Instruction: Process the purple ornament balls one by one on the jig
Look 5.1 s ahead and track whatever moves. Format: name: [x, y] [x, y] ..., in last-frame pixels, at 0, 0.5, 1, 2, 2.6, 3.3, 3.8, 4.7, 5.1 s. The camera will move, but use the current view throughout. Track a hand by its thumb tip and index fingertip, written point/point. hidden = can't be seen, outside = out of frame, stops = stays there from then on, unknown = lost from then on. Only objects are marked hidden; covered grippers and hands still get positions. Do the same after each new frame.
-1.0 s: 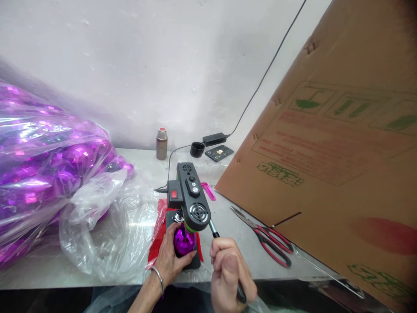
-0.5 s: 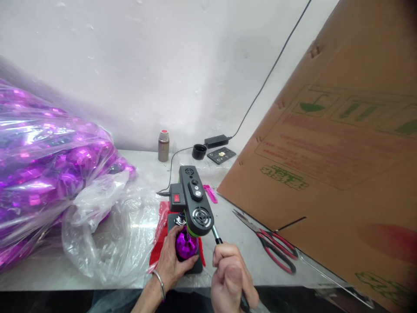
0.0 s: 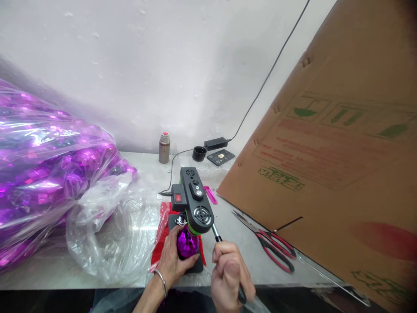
purple faceted ornament ball: hidden hidden hidden hidden [154, 231] [173, 234] [185, 246] [185, 242] [185, 242]
metal jig lever with black grip: [228, 263] [220, 261] [237, 257] [231, 257] [236, 255] [236, 254] [237, 254] [233, 260] [229, 261]
left hand: [192, 253]/[183, 228] [191, 248]/[181, 224] [188, 252]/[173, 225] [120, 200]/[115, 203] [142, 222]/[154, 223] [178, 238]/[165, 219] [187, 256]/[175, 228] [191, 255]/[179, 226] [191, 254]/[179, 227]
right hand: [230, 260]/[217, 277] [222, 260]/[208, 273] [232, 234]/[225, 264] [227, 246]/[218, 267] [230, 237]/[222, 265] [228, 236]/[227, 265] [230, 238]/[228, 265] [228, 247]/[218, 269] [226, 254]/[217, 275]

